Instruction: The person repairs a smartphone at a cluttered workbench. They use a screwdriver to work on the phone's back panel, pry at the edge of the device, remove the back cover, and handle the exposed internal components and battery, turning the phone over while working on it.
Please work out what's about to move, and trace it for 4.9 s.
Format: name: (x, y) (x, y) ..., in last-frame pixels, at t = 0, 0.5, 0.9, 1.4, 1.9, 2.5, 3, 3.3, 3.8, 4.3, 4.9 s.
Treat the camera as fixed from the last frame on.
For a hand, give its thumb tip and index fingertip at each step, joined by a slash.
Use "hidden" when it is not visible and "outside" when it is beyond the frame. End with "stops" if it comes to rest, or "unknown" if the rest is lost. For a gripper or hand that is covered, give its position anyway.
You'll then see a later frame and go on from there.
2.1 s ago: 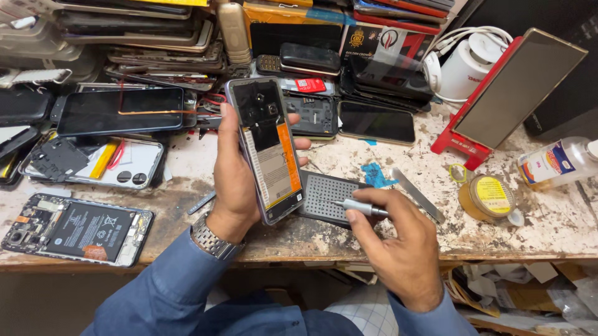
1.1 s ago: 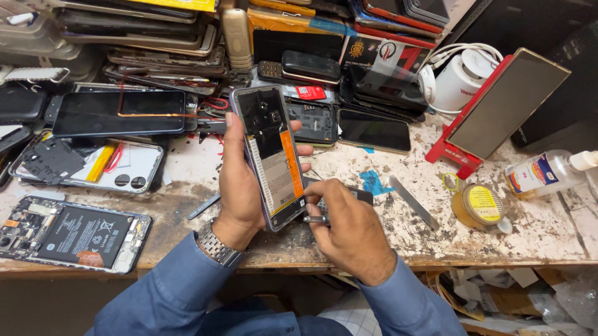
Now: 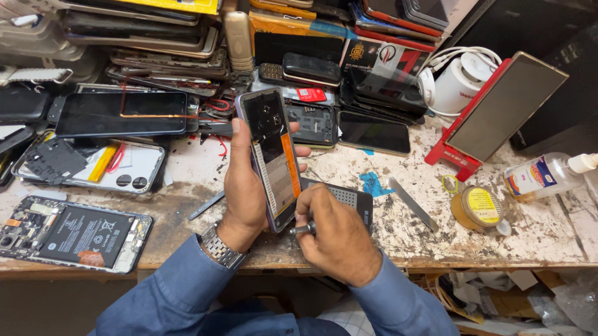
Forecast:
purple smartphone with exposed orange-tabbed battery: (271, 159) (268, 153) (270, 208) (290, 249) (294, 247) (298, 243) (299, 237) (300, 234) (310, 236) (310, 240) (311, 242)
silver precision screwdriver: (303, 230) (335, 214) (359, 195) (361, 210) (332, 209) (346, 201) (352, 199) (353, 194) (363, 192) (335, 190) (336, 194)
left hand: (232, 123)/(285, 115) (216, 112)/(282, 103) (221, 151)/(300, 153) (251, 188)/(323, 206) (257, 190)/(324, 209) (267, 187)/(329, 209) (265, 181)/(330, 205) (265, 178)/(327, 192) (279, 172)/(347, 194) (278, 177)/(337, 192) (282, 179)/(339, 207)
right hand: (301, 223)/(306, 206) (331, 211)/(339, 197) (358, 197)/(354, 198) (365, 219)/(379, 199) (339, 221)/(348, 208) (343, 212)/(349, 175) (349, 208)/(356, 171) (367, 208)/(367, 190) (369, 204)/(367, 189) (348, 208)/(348, 186) (345, 214)/(343, 187)

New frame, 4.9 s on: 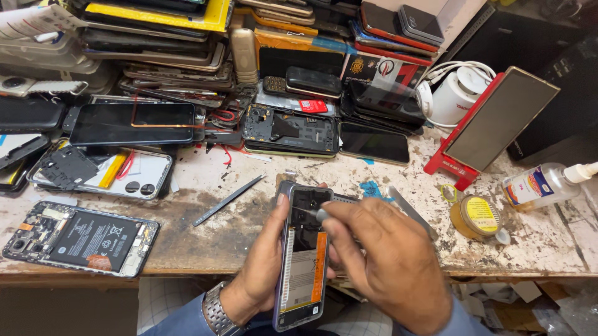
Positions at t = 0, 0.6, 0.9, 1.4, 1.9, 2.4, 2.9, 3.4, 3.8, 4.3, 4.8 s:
silver precision screwdriver: (323, 215) (319, 211) (335, 213) (364, 203) (372, 211) (335, 205) (330, 206) (335, 199) (347, 204) (367, 202) (374, 220)
left hand: (279, 198)/(331, 224) (279, 194)/(329, 197) (278, 195)/(325, 187) (269, 190)/(328, 208) (278, 192)/(340, 211) (283, 198)/(333, 197) (287, 202)/(334, 204) (289, 197)/(337, 202) (290, 199)/(338, 206) (278, 193)/(335, 210) (283, 192)/(348, 215)
right hand: (331, 233)/(329, 208) (335, 230)/(337, 206) (330, 229)/(346, 191) (370, 217)/(376, 201) (371, 226)/(375, 211) (339, 218)/(341, 201) (338, 222)/(336, 205) (343, 219)/(346, 195) (340, 212)/(356, 193) (369, 220)/(377, 206) (370, 234)/(373, 220)

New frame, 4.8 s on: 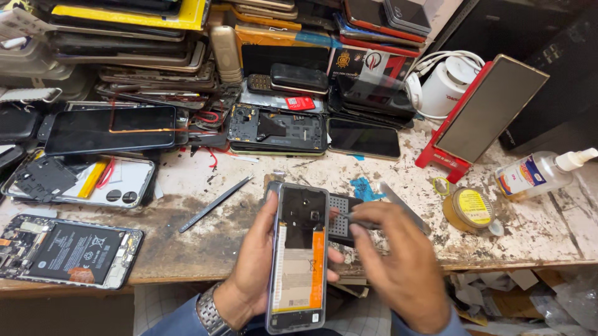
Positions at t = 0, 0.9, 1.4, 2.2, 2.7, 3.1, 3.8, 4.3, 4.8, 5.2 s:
purple smartphone with exposed orange-tabbed battery: (299, 258) (282, 258) (288, 270) (282, 264) (284, 261) (279, 261) (282, 269) (280, 246) (283, 246) (286, 245)
silver precision screwdriver: (358, 221) (387, 224) stops
flat metal pry blade: (404, 221) (404, 221) (409, 197) (333, 227) (327, 222) (318, 230) (328, 198) (332, 185) (338, 180) (341, 181)
left hand: (270, 193)/(336, 213) (275, 218)/(294, 206) (283, 228)/(295, 202) (276, 225)/(277, 199) (278, 225)/(276, 202) (275, 232)/(269, 212) (279, 227)/(285, 209) (287, 205)/(289, 190) (288, 202)/(287, 184) (293, 201)/(291, 188)
right hand: (359, 233)/(362, 218) (395, 223)/(399, 219) (389, 198)/(397, 191) (322, 240)/(323, 225) (321, 233)/(326, 222) (319, 238)/(322, 226) (325, 225)/(318, 222) (319, 201)/(321, 200) (319, 194)/(314, 187) (322, 193)/(319, 191)

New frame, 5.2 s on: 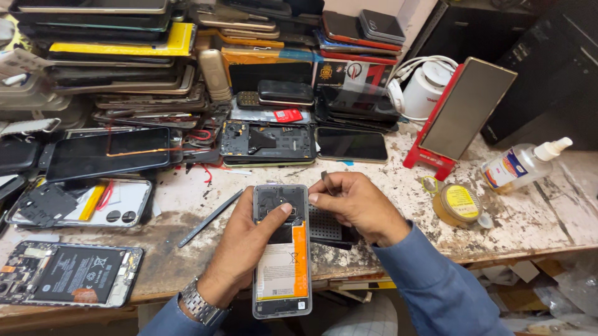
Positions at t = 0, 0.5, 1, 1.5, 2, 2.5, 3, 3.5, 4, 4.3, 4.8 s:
purple smartphone with exposed orange-tabbed battery: (282, 251) (275, 253) (270, 241) (271, 221) (288, 213) (286, 213) (305, 231) (275, 207) (253, 198) (248, 200) (247, 199)
flat metal pry blade: (329, 185) (344, 196) (371, 187) (385, 206) stops
small black SIM tray: hidden (306, 198) (311, 218) stops
left hand: (286, 208)/(283, 196) (278, 209)/(275, 197) (256, 196)/(259, 182) (261, 187)/(253, 161) (224, 161)/(258, 143) (208, 162)/(255, 135) (229, 198)/(289, 188) (280, 206)/(267, 174) (263, 207)/(235, 173) (260, 210)/(228, 173) (261, 211)/(228, 177)
right hand: (314, 199)/(311, 197) (316, 205)/(311, 202) (366, 190)/(374, 179) (370, 198)/(373, 194) (323, 234)/(316, 226) (323, 230)/(316, 226) (352, 211)/(336, 193) (328, 229)/(322, 205) (308, 253)/(303, 234) (306, 256)/(298, 237) (309, 257)/(301, 240)

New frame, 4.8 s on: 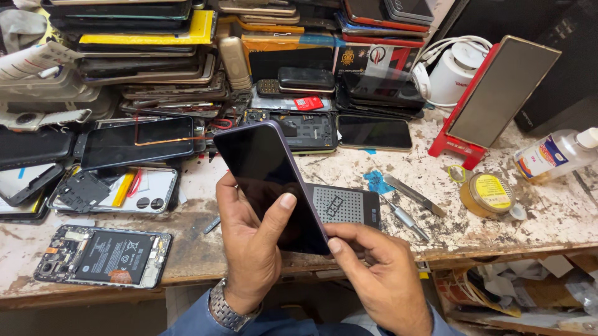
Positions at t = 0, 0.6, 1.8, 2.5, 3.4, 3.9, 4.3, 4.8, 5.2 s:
purple smartphone with exposed orange-tabbed battery: (273, 187) (269, 194) (323, 231) (330, 234) (342, 246) (330, 179) (290, 200) (287, 203) (284, 205)
left hand: (287, 198)/(254, 164) (266, 193)/(256, 166) (325, 242)/(303, 212) (326, 250)/(297, 206) (339, 262)/(324, 226) (310, 166)/(275, 132) (269, 181)/(252, 160) (273, 188)/(245, 168) (273, 191)/(245, 171)
right hand: (334, 245)/(326, 228) (330, 244)/(340, 236) (382, 219)/(379, 190) (396, 235)/(393, 216) (391, 254)/(362, 202) (406, 225)/(402, 208) (361, 243)/(369, 223) (360, 247)/(370, 246) (361, 253)/(367, 250)

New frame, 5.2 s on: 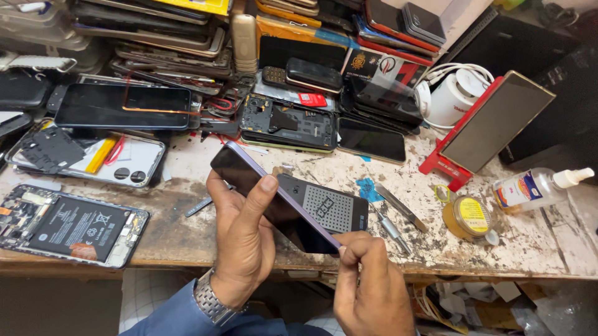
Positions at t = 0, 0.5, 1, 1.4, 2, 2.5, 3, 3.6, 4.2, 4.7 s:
purple smartphone with exposed orange-tabbed battery: (276, 199) (264, 196) (260, 205) (267, 204) (271, 197) (265, 222) (276, 245) (276, 247) (275, 246) (260, 217)
left hand: (269, 182)/(240, 157) (236, 161)/(254, 147) (215, 150)/(284, 147) (224, 152)/(287, 148) (228, 157)/(271, 159) (231, 179)/(306, 155) (255, 203)/(295, 201) (255, 204)/(289, 203) (254, 204)/(290, 203) (234, 175)/(272, 167)
right hand: (345, 258)/(354, 256) (313, 263)/(335, 250) (293, 269)/(309, 256) (292, 271)/(305, 255) (328, 245)/(338, 237) (304, 251)/(308, 242) (284, 223)/(290, 202) (287, 216)/(289, 202) (291, 215)/(288, 201) (287, 268)/(291, 239)

